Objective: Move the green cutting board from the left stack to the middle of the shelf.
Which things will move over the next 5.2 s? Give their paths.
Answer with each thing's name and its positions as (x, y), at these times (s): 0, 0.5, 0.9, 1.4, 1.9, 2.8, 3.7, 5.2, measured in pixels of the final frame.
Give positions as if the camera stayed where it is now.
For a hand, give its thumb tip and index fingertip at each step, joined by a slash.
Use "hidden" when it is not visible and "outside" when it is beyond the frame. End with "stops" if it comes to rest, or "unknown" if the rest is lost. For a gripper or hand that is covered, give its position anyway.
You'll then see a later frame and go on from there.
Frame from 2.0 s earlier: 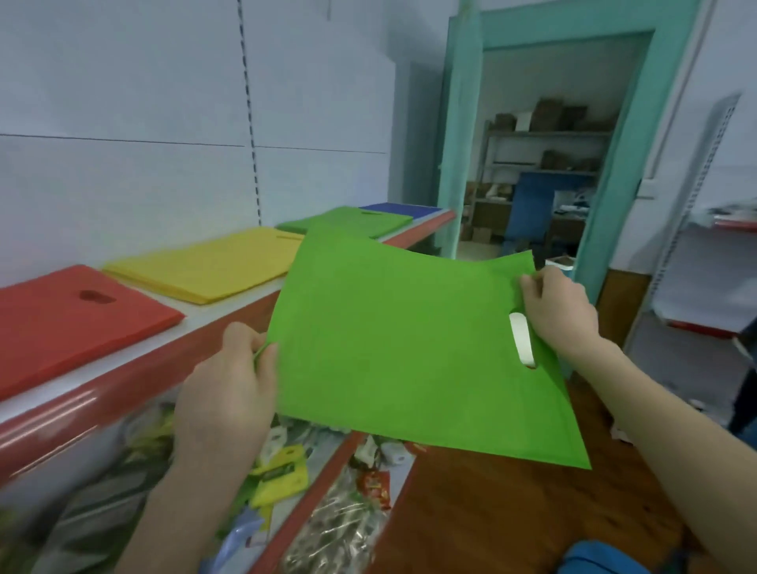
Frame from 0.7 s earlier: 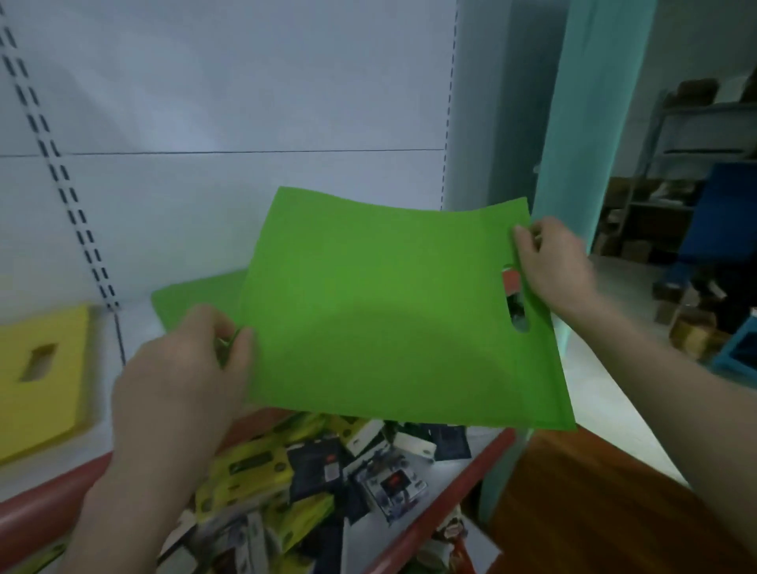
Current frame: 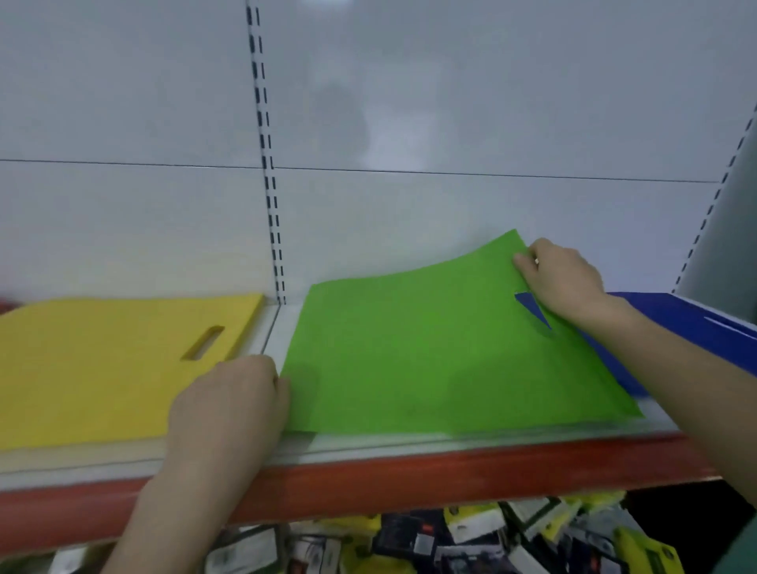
green flat bag with handle slot (cutting board): (432, 353) (433, 352) (425, 331) stops
left hand: (284, 358)/(268, 372) (292, 366)/(277, 377) (292, 358)/(277, 381) outside unknown
right hand: (517, 250)/(533, 258) (497, 289)/(513, 289) (510, 261)/(523, 273) (124, 297)/(162, 327) unknown

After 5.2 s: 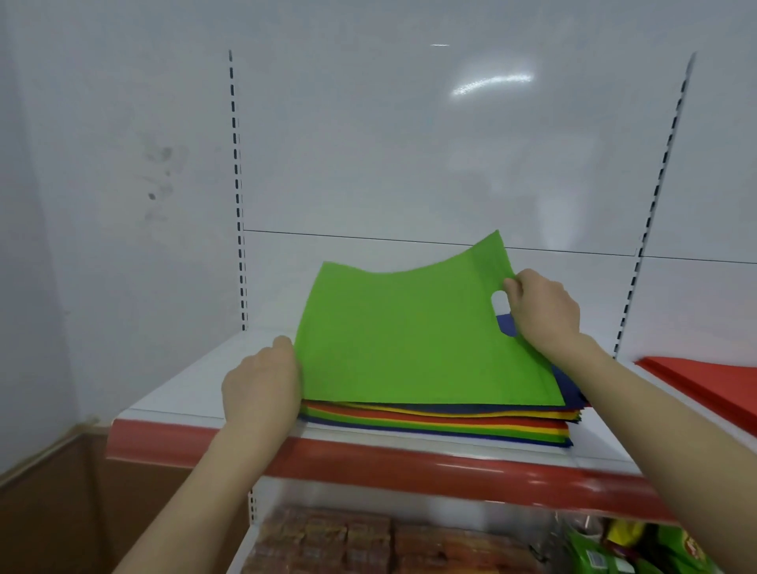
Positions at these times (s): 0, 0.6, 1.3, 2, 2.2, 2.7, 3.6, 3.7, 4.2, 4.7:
green flat bag with handle slot (cutting board): (414, 337) (601, 399) outside outside outside outside outside outside outside outside
left hand: (286, 354)/(283, 356) (440, 421)/(427, 428) outside outside outside outside outside outside outside outside
right hand: (512, 274)/(522, 290) outside unknown

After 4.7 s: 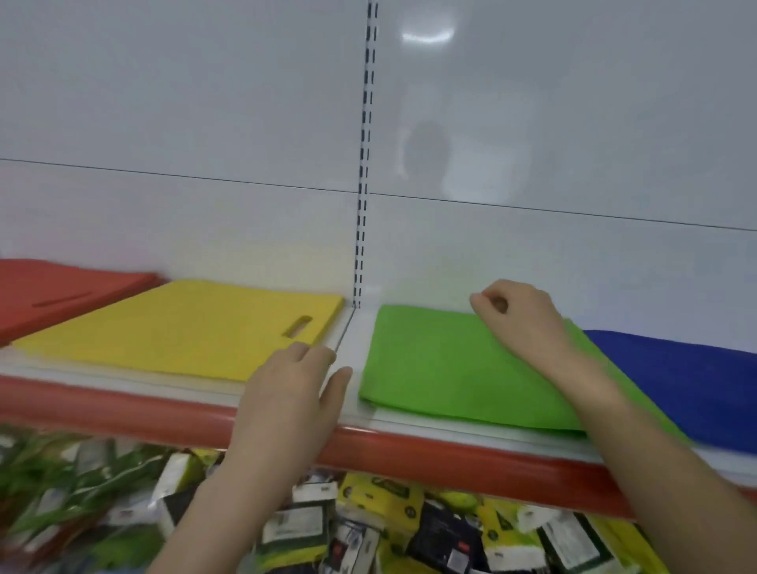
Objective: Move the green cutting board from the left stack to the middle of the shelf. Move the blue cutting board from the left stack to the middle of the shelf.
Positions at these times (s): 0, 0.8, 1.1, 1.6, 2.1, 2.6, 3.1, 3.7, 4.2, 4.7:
right hand: (472, 290)/(475, 302) outside outside outside outside outside outside outside outside outside

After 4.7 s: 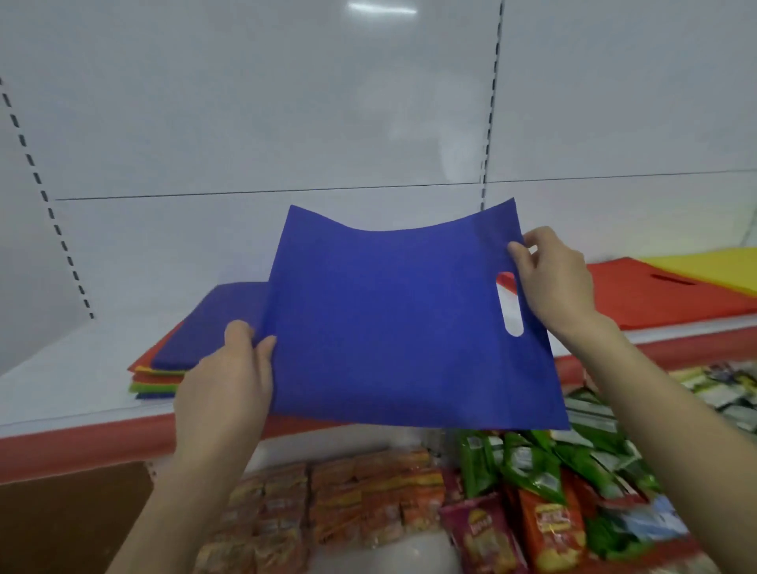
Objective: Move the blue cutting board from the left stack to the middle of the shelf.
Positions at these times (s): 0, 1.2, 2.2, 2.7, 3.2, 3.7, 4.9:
blue flat bag with handle slot (cutting board): (400, 325) outside outside outside outside outside outside
left hand: (269, 329)/(251, 346) outside outside outside outside outside outside
right hand: (515, 239)/(521, 243) outside outside outside outside outside outside

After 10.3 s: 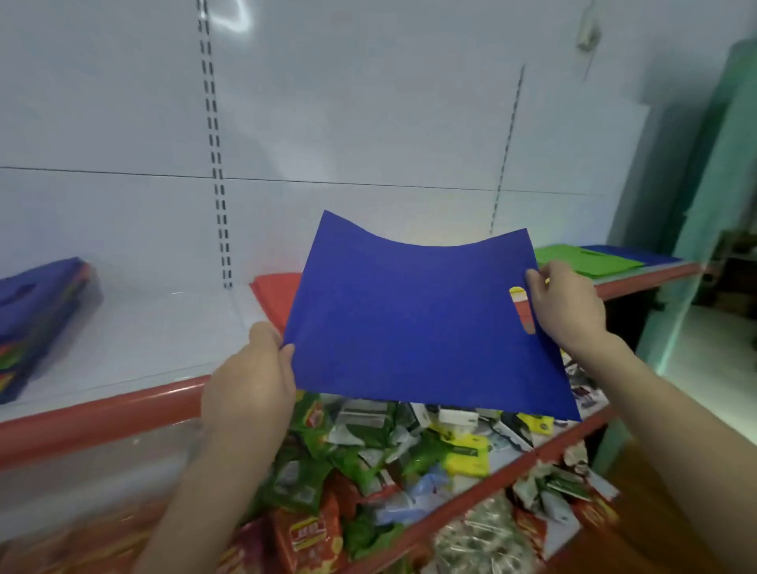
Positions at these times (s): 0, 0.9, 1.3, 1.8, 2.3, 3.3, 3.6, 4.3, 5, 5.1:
blue flat bag with handle slot (cutting board): (420, 322) (674, 301) (738, 291) (732, 275) (677, 245) (629, 254) (628, 255) (645, 248) hidden hidden
left hand: (286, 334)/(270, 348) (590, 275)/(582, 280) (659, 276)/(657, 276) (672, 261)/(665, 266) (637, 243)/(630, 246) (621, 256)/(616, 259) (619, 257)/(624, 259) (643, 252)/(631, 259) (738, 399)/(736, 428) (742, 445)/(742, 478)
right hand: (533, 266)/(542, 277) outside outside outside (715, 227)/(717, 232) (620, 243)/(628, 246) (618, 246)/(620, 246) (605, 229)/(597, 235) (600, 336)/(593, 345) (588, 373)/(584, 383)

